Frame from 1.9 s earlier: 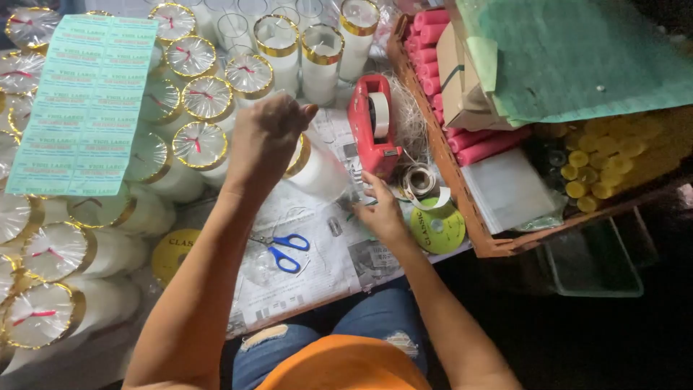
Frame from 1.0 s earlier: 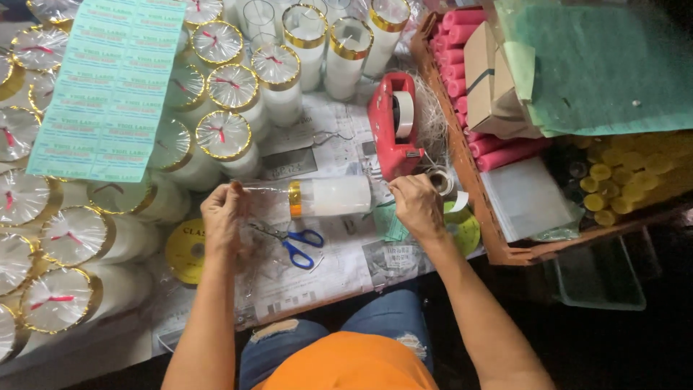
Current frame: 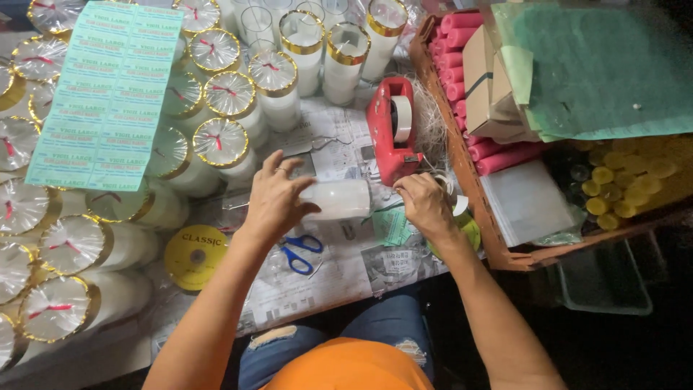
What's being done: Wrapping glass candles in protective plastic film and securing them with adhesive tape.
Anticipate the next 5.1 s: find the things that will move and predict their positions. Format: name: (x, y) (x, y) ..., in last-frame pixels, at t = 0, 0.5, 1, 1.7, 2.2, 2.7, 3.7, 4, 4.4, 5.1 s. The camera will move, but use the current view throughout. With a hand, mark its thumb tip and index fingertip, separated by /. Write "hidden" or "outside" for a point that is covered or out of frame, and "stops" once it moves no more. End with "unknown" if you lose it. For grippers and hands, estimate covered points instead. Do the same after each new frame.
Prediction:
gold-rimmed glass candle in clear film: (331, 200) (331, 200) (329, 201) (333, 201) (333, 201) (326, 181) stops
left hand: (316, 209)/(313, 183) (305, 212)/(303, 196) (299, 198)/(294, 201) (300, 193)/(318, 192) (303, 224)/(314, 190) (302, 213)/(303, 170) (304, 201)/(305, 172) (302, 198)/(304, 171) (299, 191)/(302, 168) (303, 215)/(300, 169)
right hand: (398, 191)/(396, 188) (361, 203)/(362, 188) (364, 196)/(368, 193) (374, 184)/(375, 190) (431, 164)/(432, 164) (414, 147)/(411, 143) (340, 168)/(345, 160) (336, 155)/(341, 146) (414, 147)/(416, 149) (396, 184)/(393, 190)

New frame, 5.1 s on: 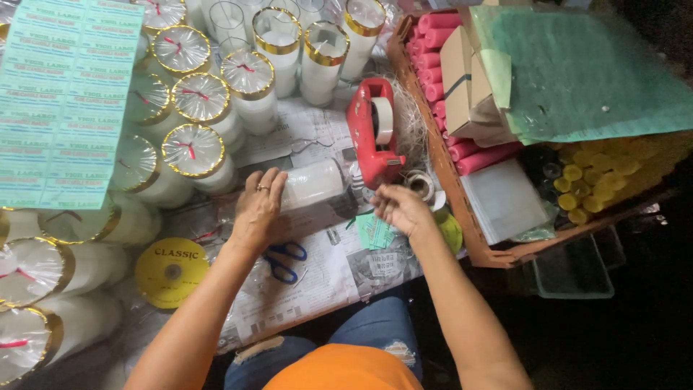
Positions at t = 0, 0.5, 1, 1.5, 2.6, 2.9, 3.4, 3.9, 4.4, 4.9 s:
gold-rimmed glass candle in clear film: (309, 185) (289, 191) (297, 194) (319, 190) (312, 181) (312, 180) stops
left hand: (286, 220)/(282, 173) (278, 222)/(266, 174) (277, 228)/(264, 179) (329, 167)/(307, 173) (316, 157)/(318, 147) (316, 183)/(320, 158) (321, 175)/(316, 162) (322, 172)/(315, 160) (317, 170)/(313, 164) (310, 170)/(311, 168)
right hand: (380, 186)/(378, 192) (284, 190)/(284, 180) (275, 169)/(284, 167) (309, 192)/(315, 205) (315, 190)/(316, 182) (321, 171)/(318, 174) (398, 150)/(398, 152) (404, 176)/(402, 178) (345, 181)/(347, 174) (319, 158)/(327, 152)

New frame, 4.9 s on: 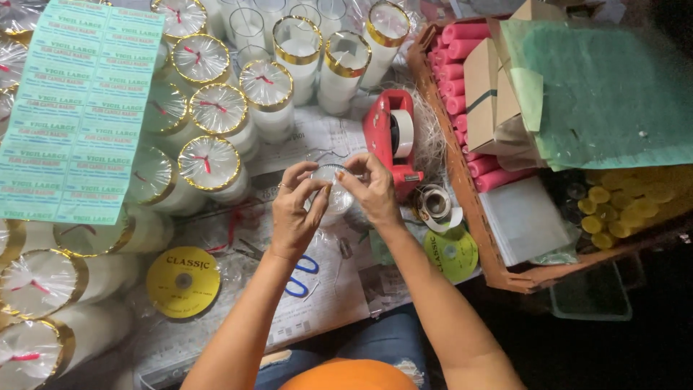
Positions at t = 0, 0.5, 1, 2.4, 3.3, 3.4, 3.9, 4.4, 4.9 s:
gold-rimmed glass candle in clear film: (332, 193) (334, 196) (336, 198) (344, 208) (329, 197) (331, 195) (339, 199) (326, 199) (326, 199)
thin white string: hidden hidden hidden hidden hidden hidden hidden (431, 198) (442, 244)
left hand: (328, 188)/(329, 186) (329, 188)/(327, 187) (330, 187)/(329, 185) (306, 197)/(350, 207) (346, 222)/(314, 167) (344, 208)/(326, 164) (341, 182)/(338, 189) (285, 228)/(276, 206) (372, 267)/(376, 260)
right hand: (336, 174)/(345, 168) (409, 164)/(409, 165) (410, 194)/(410, 196) (348, 171)/(334, 177) (379, 218)/(386, 147) (345, 229)/(354, 165) (310, 190)/(321, 180) (437, 193)/(431, 187) (461, 233)/(457, 239)

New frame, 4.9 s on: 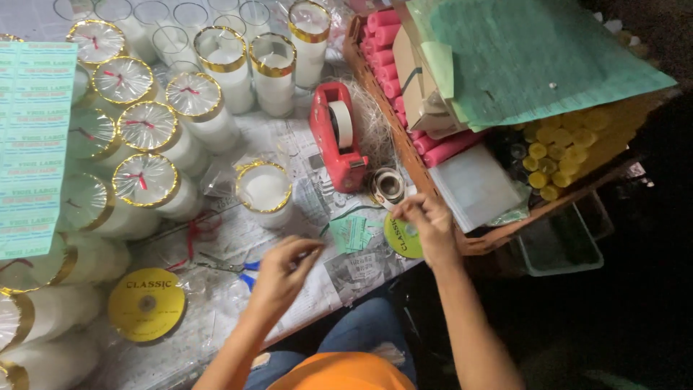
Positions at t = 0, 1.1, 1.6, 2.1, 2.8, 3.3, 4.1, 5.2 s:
gold-rimmed glass candle in clear film: (265, 195) (265, 195) (262, 209) (256, 197) (270, 200) (271, 202) (270, 195) (342, 210)
thin white string: (388, 218) (322, 229) hidden hidden hidden hidden hidden hidden
left hand: (323, 251)/(327, 245) (271, 231)/(255, 222) (277, 180)/(267, 174) (278, 209)/(247, 137) (279, 182)/(277, 187) (279, 181)/(274, 190) (265, 180)/(266, 183) (283, 183)/(292, 197)
right hand: (404, 204)/(400, 211) (334, 219)/(323, 227) (256, 202)/(254, 184) (257, 183)/(255, 182) (278, 174)/(273, 172) (309, 160)/(304, 164) (283, 169)/(278, 170) (267, 217)/(272, 224)

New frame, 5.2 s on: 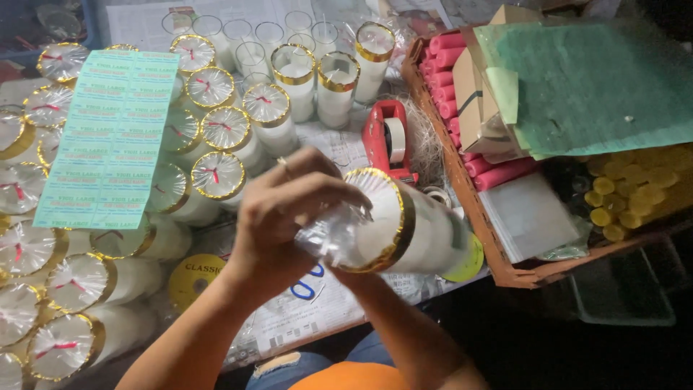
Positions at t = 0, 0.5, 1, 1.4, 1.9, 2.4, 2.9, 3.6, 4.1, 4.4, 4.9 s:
gold-rimmed glass candle in clear film: (398, 225) (336, 206) (433, 295) (328, 218) (326, 201) (332, 203) (321, 210) (316, 206) stops
thin white string: hidden hidden hidden hidden hidden hidden (340, 201) (327, 227) (298, 192) (294, 196) (301, 187)
left hand: (359, 195)/(366, 208) (328, 182)/(344, 196) (435, 206)/(440, 214) (328, 205)/(326, 216) (321, 188)/(329, 197) (322, 188)/(322, 193) (316, 195)/(316, 195) (309, 188)/(313, 186) (301, 190)/(305, 198) (298, 202)/(300, 203) (296, 193)/(302, 195)
right hand: (318, 223)/(323, 230) (348, 235)/(349, 237) (398, 257)/(406, 271) (332, 193)/(324, 196) (342, 160)/(337, 178) (350, 200)/(341, 212) (347, 186)/(342, 200) (337, 229)/(334, 238) (293, 220)/(290, 227) (290, 189)/(295, 188) (300, 188)/(307, 191)

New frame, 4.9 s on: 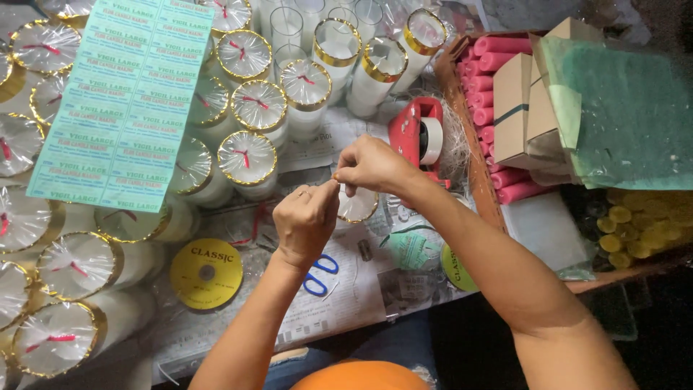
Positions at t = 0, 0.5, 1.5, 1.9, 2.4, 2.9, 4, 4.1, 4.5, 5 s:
blue-handled scissors: (315, 273) (315, 273) (315, 273) (301, 259) (380, 315) (365, 224) (334, 271) (334, 272) (321, 265) (321, 265)
short red ribbon: hidden hidden (262, 223) (262, 223) (262, 223) (262, 223) (258, 210) (271, 210) (297, 239) (307, 246)
thin white string: (336, 180) (331, 183) (338, 203) (336, 182) (363, 169) (349, 188) hidden hidden hidden hidden
left hand: (332, 186)/(338, 189) (327, 185)/(329, 185) (333, 205)/(332, 206) (327, 186)/(328, 185) (355, 160)/(352, 164) (347, 196)/(348, 196) (255, 226)/(258, 214) (275, 220)/(273, 214) (294, 242)/(297, 235) (290, 235)/(293, 232)
right hand: (334, 180)/(340, 184) (333, 190)/(343, 188) (381, 204)/(377, 199) (321, 278)/(317, 265) (392, 334)/(370, 303) (383, 237)/(366, 237) (347, 289)/(356, 286) (346, 292)/(356, 287) (317, 251)/(310, 244) (329, 256)/(322, 258)

